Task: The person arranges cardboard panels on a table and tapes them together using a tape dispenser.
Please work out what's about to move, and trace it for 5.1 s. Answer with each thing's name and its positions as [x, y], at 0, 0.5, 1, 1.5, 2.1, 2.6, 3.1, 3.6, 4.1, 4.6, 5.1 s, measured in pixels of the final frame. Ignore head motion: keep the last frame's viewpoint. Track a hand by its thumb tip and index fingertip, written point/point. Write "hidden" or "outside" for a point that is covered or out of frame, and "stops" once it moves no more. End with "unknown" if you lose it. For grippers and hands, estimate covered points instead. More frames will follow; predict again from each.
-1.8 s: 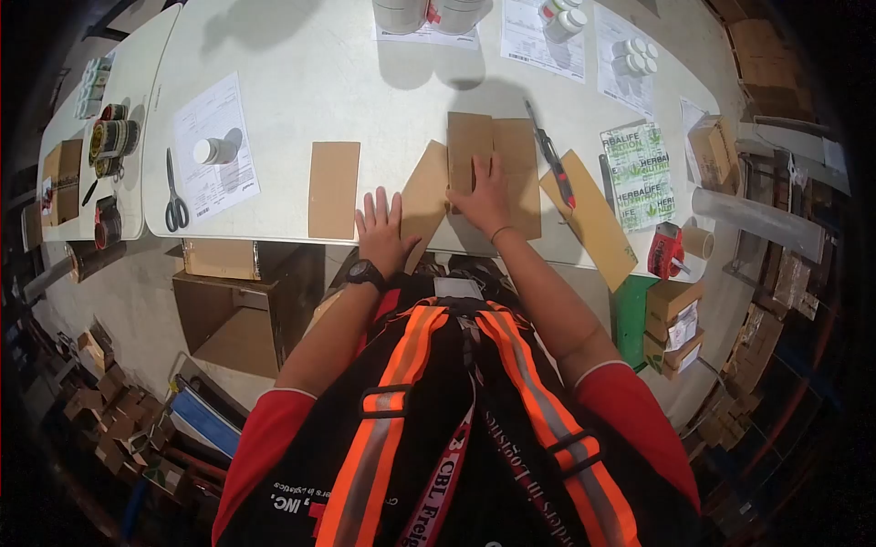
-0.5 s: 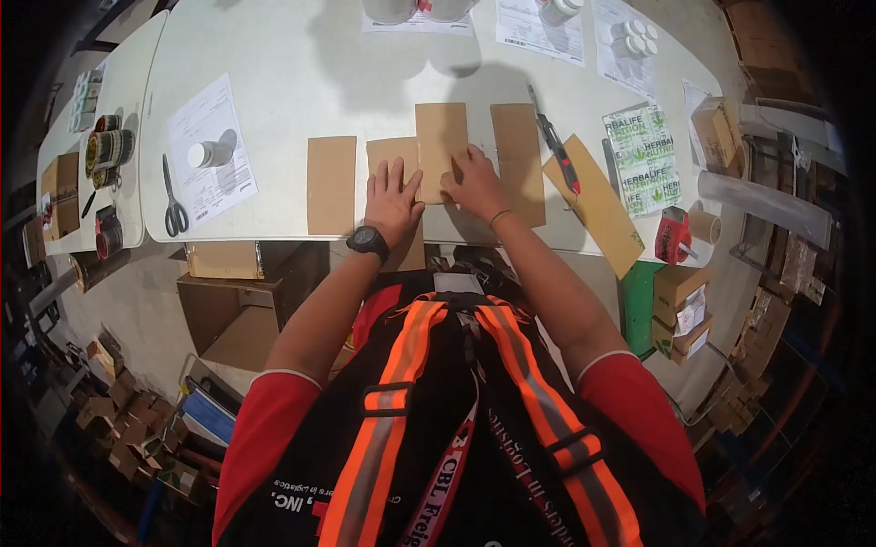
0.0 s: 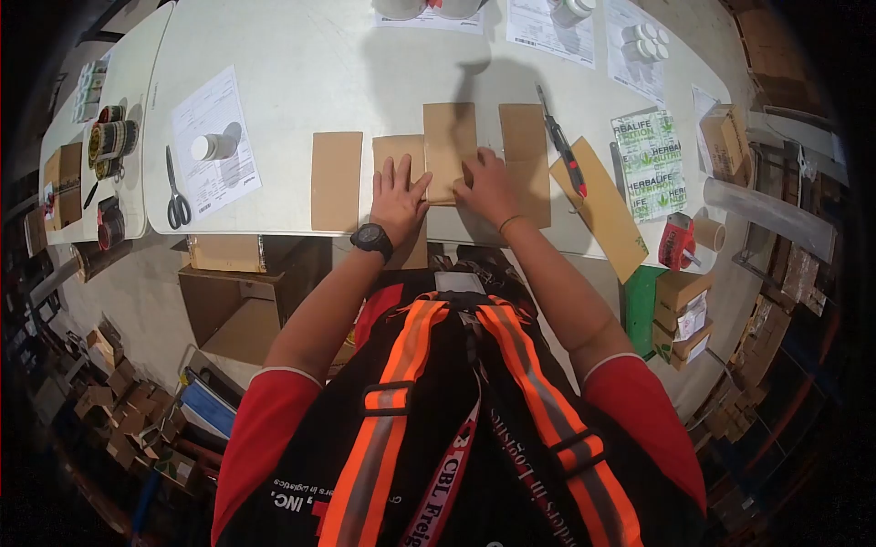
short cardboard panel: [450, 153] [450, 154] [450, 155] [449, 148] [450, 148] [449, 148] [448, 148] [448, 148] [445, 145] [427, 111] [416, 111]
left hand: [426, 203]/[429, 171] [426, 205]/[430, 174] [423, 205]/[429, 173] [270, 138]/[243, 124] [413, 215]/[412, 174] [424, 211]/[423, 167] [426, 207]/[433, 167] [426, 208]/[432, 168] [427, 207]/[417, 160] stops
right hand: [460, 186]/[465, 160] [458, 191]/[461, 162] [451, 177]/[457, 136] [450, 173]/[457, 130] [450, 173]/[457, 129] [448, 171]/[454, 130] [443, 177]/[455, 130] [443, 178]/[456, 130] [437, 173]/[445, 126] [457, 136]/[422, 113] [446, 126]/[407, 120]

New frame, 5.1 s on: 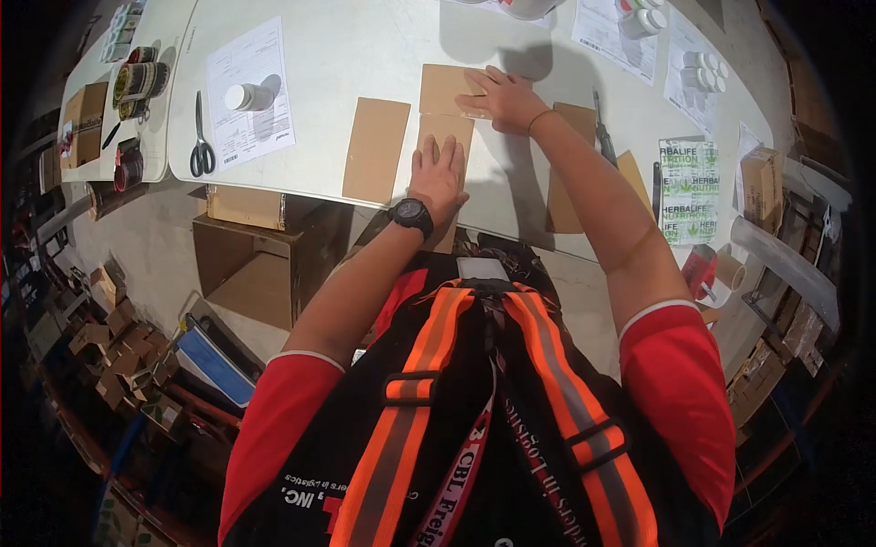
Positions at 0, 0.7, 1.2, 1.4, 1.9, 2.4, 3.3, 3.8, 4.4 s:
short cardboard panel: [471, 93] [477, 94] [478, 96] [480, 96] [498, 122] stops
small white bottle: [246, 97] [246, 97] [246, 97] [246, 97] [246, 97] [246, 97] [462, 155] [475, 150] [479, 118]
left hand: [464, 195]/[458, 145] [463, 195]/[458, 145] [457, 159]/[467, 122] [455, 154]/[473, 119] [455, 153]/[474, 120] [448, 127]/[440, 99] [467, 124]/[469, 120] [483, 127]/[481, 123] [498, 143]/[452, 95]
right hand: [499, 114]/[460, 101] [503, 117]/[463, 101] [499, 117]/[465, 103] [498, 120]/[468, 102] [488, 145]/[496, 110] [484, 149]/[500, 117] [490, 152]/[499, 115] stops

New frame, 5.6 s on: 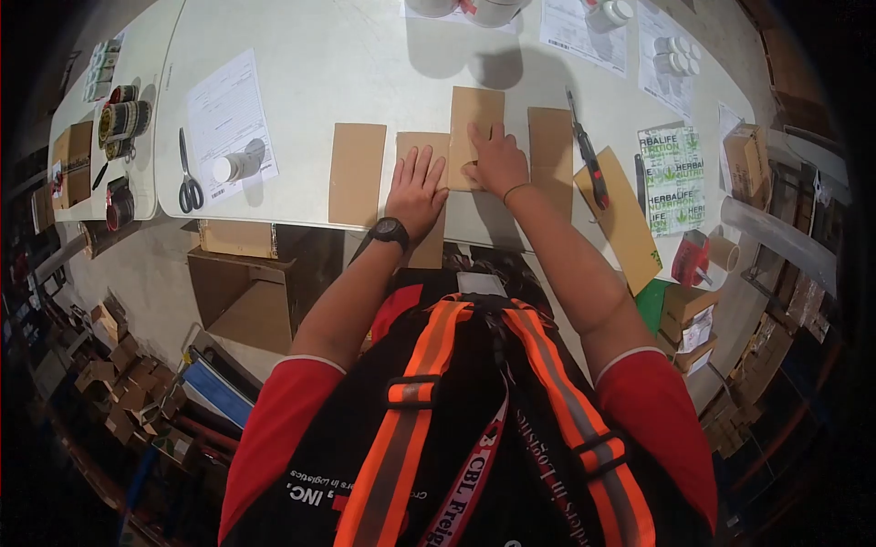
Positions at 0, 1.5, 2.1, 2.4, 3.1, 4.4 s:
short cardboard panel: [476, 139] [476, 153] [476, 160] [475, 159] [479, 118] [481, 118]
long creased cardboard panel: [552, 170] [552, 170] [552, 170] [552, 170] [561, 145] [562, 146]
left hand: [445, 191]/[442, 159] [449, 196]/[449, 161] [450, 196]/[451, 162] [449, 196]/[443, 156] [446, 198]/[437, 155] [435, 181]/[430, 140]
right hand: [468, 170]/[472, 125] [471, 183]/[475, 140] [466, 189]/[474, 153] [457, 173]/[471, 142] [485, 138]/[456, 122] [467, 135]/[453, 117]

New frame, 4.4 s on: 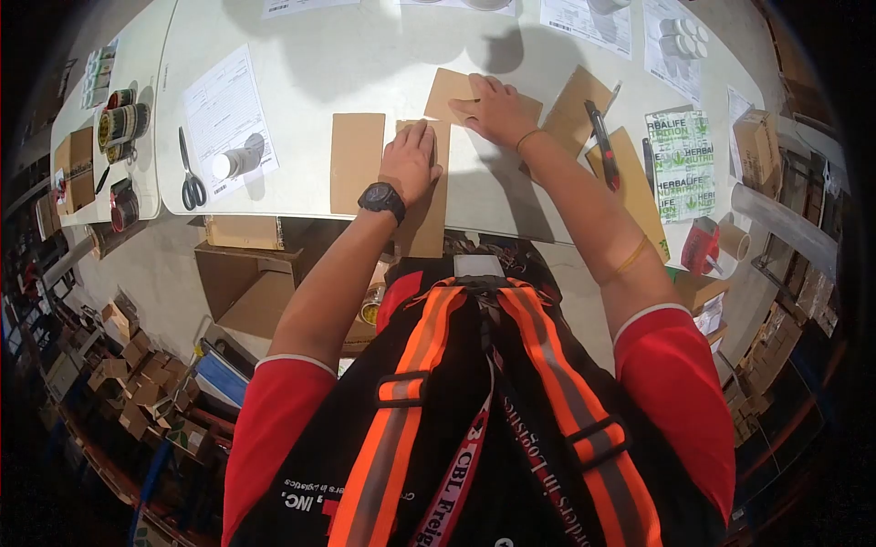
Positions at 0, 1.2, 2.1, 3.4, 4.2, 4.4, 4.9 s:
short cardboard panel: [482, 103] [475, 150] stops
long creased cardboard panel: [565, 126] [565, 126] [569, 135] [534, 201] [525, 200] stops
left hand: [436, 169]/[429, 127] [449, 180]/[433, 130] [457, 188]/[459, 142] stops
right hand: [468, 121]/[453, 103] [469, 155]/[477, 123] [540, 138]/[559, 118] [514, 176]/[530, 146] [500, 179]/[520, 146] [500, 178]/[519, 146] [489, 183]/[493, 149]

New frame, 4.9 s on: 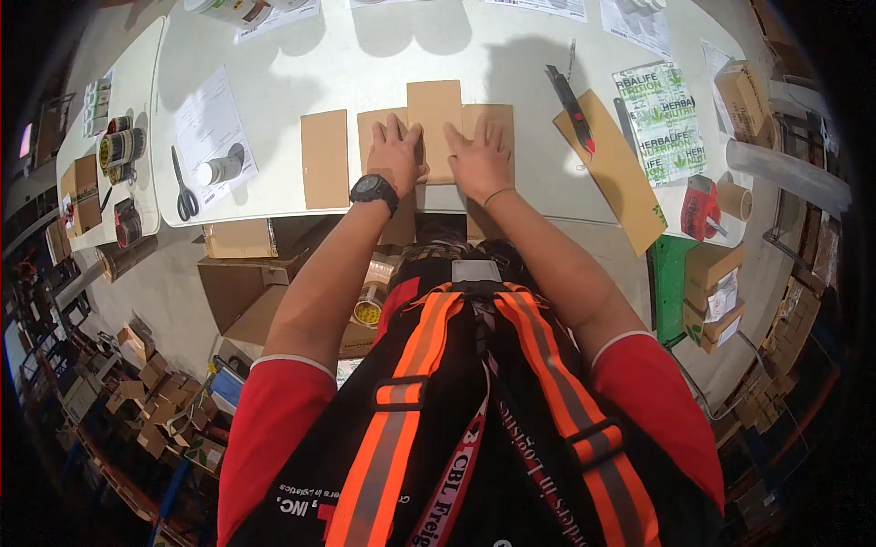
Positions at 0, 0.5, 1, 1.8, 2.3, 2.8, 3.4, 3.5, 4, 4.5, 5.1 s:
short cardboard panel: [324, 160] [324, 160] [324, 160] [332, 141] [332, 149] [333, 150] [305, 153] stops
long cardboard panel: [387, 178] [387, 178] [387, 178] [387, 178] [386, 177] [353, 175] stops
long creased cardboard panel: [490, 172] [488, 171] [488, 171] [488, 171] [488, 171] [488, 171] [488, 171] [488, 171] [488, 171] [489, 171] [453, 175]
left hand: [421, 167]/[418, 125] [410, 156]/[407, 121] [344, 171]/[325, 146] [358, 158]/[323, 133] [393, 162]/[390, 140] [342, 156]/[317, 135] [368, 150]/[365, 128] [412, 152]/[415, 128] [451, 163]/[433, 135] [469, 157]/[430, 133] [436, 161]/[399, 134]
right hand: [452, 161]/[451, 126] [414, 162]/[429, 118] [403, 160]/[429, 117] [404, 160]/[430, 117] [408, 161]/[431, 116] [405, 160]/[430, 117] [407, 161]/[430, 116] [415, 160]/[430, 117] [435, 126]/[461, 92] [484, 143]/[495, 133] [449, 168]/[457, 153]

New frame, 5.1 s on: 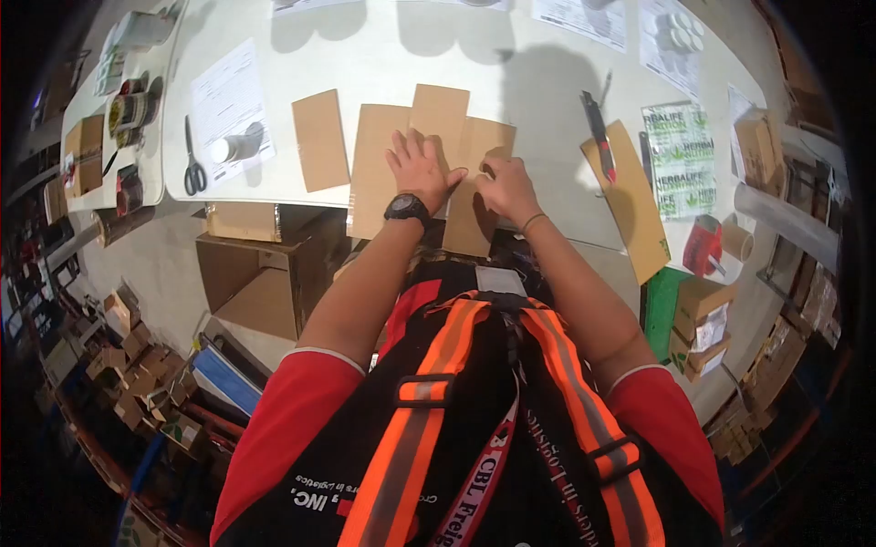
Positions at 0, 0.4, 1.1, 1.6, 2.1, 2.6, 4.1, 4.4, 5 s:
short cardboard panel: [320, 141] [320, 141] [304, 144] [320, 124] [534, 112] [540, 109] [549, 133] [566, 190] [544, 116]
red and black utility knife: [600, 135] [600, 135] [600, 135] [600, 135] [600, 135] [600, 135] [600, 135] [600, 135] [607, 116]
right hand: [478, 179]/[486, 165] [341, 148]/[351, 128] [296, 151]/[301, 112] [327, 115]/[316, 93] [543, 104]/[540, 81] [540, 130]/[529, 100] [534, 138]/[551, 109] [557, 195]/[580, 158] [541, 138]/[531, 108]

